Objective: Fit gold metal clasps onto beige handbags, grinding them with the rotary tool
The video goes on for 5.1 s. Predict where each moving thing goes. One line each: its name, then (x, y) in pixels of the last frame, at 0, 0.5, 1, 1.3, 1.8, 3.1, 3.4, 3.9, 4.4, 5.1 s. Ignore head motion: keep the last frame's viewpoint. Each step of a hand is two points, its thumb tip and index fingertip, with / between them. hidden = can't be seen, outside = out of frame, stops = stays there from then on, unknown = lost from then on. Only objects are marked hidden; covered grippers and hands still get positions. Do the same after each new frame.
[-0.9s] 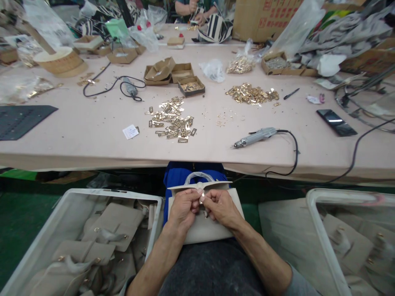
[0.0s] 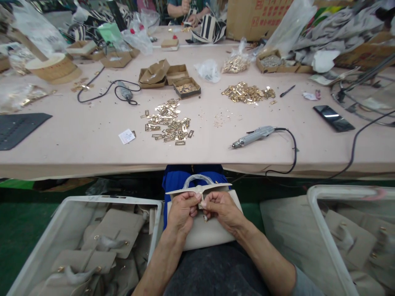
beige handbag: (204, 224) (204, 224) (204, 224) (204, 225) (201, 226) (206, 228) (204, 223) (200, 223) (197, 224) (193, 215)
gold clasp plate: (201, 201) (202, 201) (202, 202) (202, 202) (198, 201) (199, 190) (197, 187) (196, 182) (192, 182) (190, 182)
left hand: (204, 195)/(197, 197) (204, 195)/(198, 196) (203, 195)/(198, 196) (203, 194)/(198, 196) (201, 194)/(195, 196) (205, 187)/(204, 185) (202, 185)/(204, 186) (200, 183)/(200, 182) (195, 182)/(197, 180) (192, 183)/(195, 183)
right hand: (201, 203)/(206, 206) (202, 204)/(206, 203) (201, 204)/(206, 203) (200, 203)/(204, 200) (205, 206)/(194, 205) (200, 182)/(199, 184) (197, 179)/(196, 183) (195, 175)/(196, 180) (192, 172)/(194, 177) (189, 138)/(188, 129)

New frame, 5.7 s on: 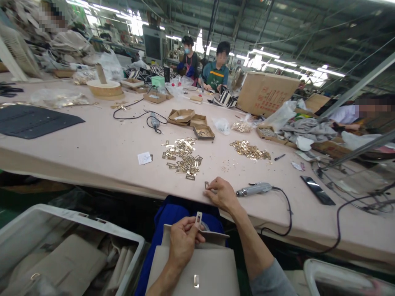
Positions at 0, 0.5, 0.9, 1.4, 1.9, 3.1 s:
beige handbag: (196, 268) (199, 275) (200, 275) stops
gold rectangular clasp frame: (207, 185) (204, 184) (210, 207) (204, 217) (203, 219) (204, 224)
left hand: (201, 220)/(200, 220) (203, 220)/(202, 219) (203, 220)/(203, 217) (204, 220)/(206, 215) (203, 222)/(206, 215) (204, 226)/(207, 221)
right hand: (207, 189)/(208, 188) (206, 186)/(206, 186) (211, 205)/(210, 198) (206, 211)/(204, 209) (204, 213)/(202, 211) (208, 222)/(201, 219)

